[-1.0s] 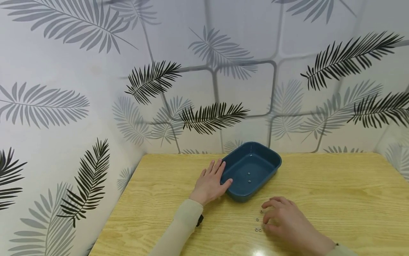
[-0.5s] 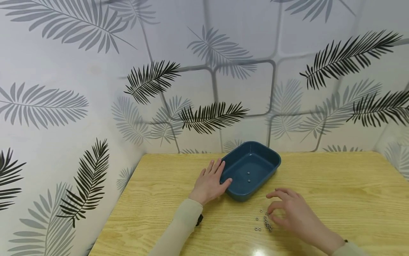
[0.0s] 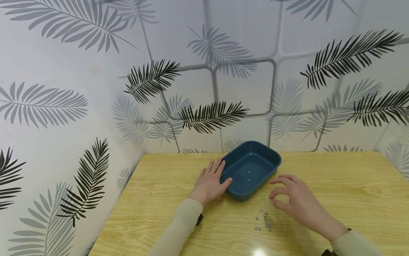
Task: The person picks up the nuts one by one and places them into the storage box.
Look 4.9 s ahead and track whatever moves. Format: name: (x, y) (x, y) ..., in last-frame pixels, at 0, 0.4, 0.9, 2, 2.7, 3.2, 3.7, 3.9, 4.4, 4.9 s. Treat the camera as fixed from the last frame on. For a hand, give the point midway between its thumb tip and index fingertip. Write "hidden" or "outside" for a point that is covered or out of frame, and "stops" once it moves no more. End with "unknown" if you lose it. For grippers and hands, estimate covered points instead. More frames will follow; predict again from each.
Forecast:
small silver nut: (270, 199) (271, 189) (270, 177) (261, 163) (257, 160) (255, 162) hidden hidden hidden (257, 168)
right hand: (266, 196) (267, 185) (267, 175) (258, 160) (254, 157) (253, 159) (252, 161) (252, 160) (254, 161) (255, 164)

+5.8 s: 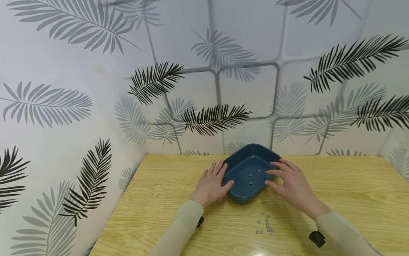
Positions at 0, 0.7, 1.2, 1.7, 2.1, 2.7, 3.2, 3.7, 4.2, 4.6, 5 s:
right hand: (262, 174) (266, 184) (268, 197) (269, 206) (267, 213) (265, 217) stops

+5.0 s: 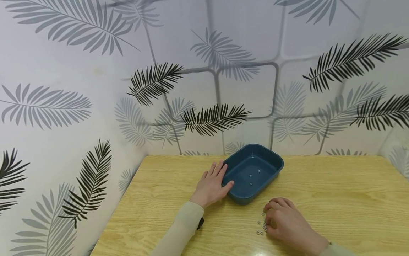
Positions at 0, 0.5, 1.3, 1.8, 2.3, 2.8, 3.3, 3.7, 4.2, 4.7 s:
small silver nut: hidden hidden (267, 210) (266, 201) (264, 188) (260, 180) (258, 171) (255, 168) (251, 167) (247, 171)
right hand: (264, 219) (266, 217) (265, 204) (264, 196) (262, 185) (258, 178) (256, 170) (254, 166) (250, 165) (246, 168)

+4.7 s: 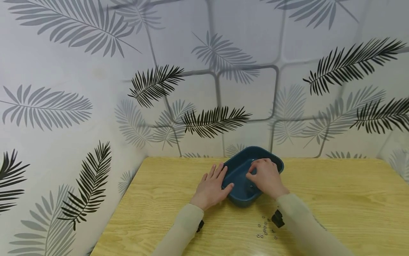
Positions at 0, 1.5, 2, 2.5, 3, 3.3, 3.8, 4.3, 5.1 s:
right hand: (246, 170) (252, 175) (257, 181) (259, 190) (259, 209) (259, 221) (256, 228) stops

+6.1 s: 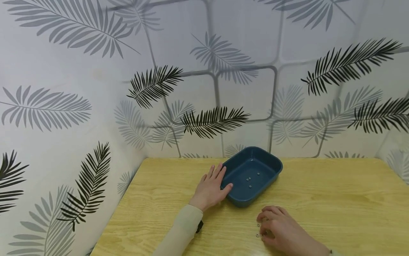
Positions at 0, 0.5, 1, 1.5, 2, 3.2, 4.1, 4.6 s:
small silver nut: hidden hidden hidden hidden (259, 224) (260, 194) (254, 180) (250, 176)
right hand: (258, 229) (258, 229) (259, 228) (259, 223) (259, 217) (258, 191) (252, 178) (248, 173)

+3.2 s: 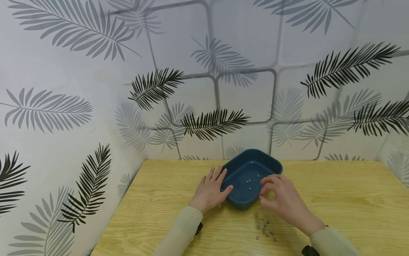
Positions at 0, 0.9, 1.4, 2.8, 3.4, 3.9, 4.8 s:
small silver nut: (259, 196) (254, 182) (250, 178) hidden (244, 187) stops
right hand: (258, 193) (252, 180) (248, 175) (244, 175) (248, 177) (252, 181) (262, 194)

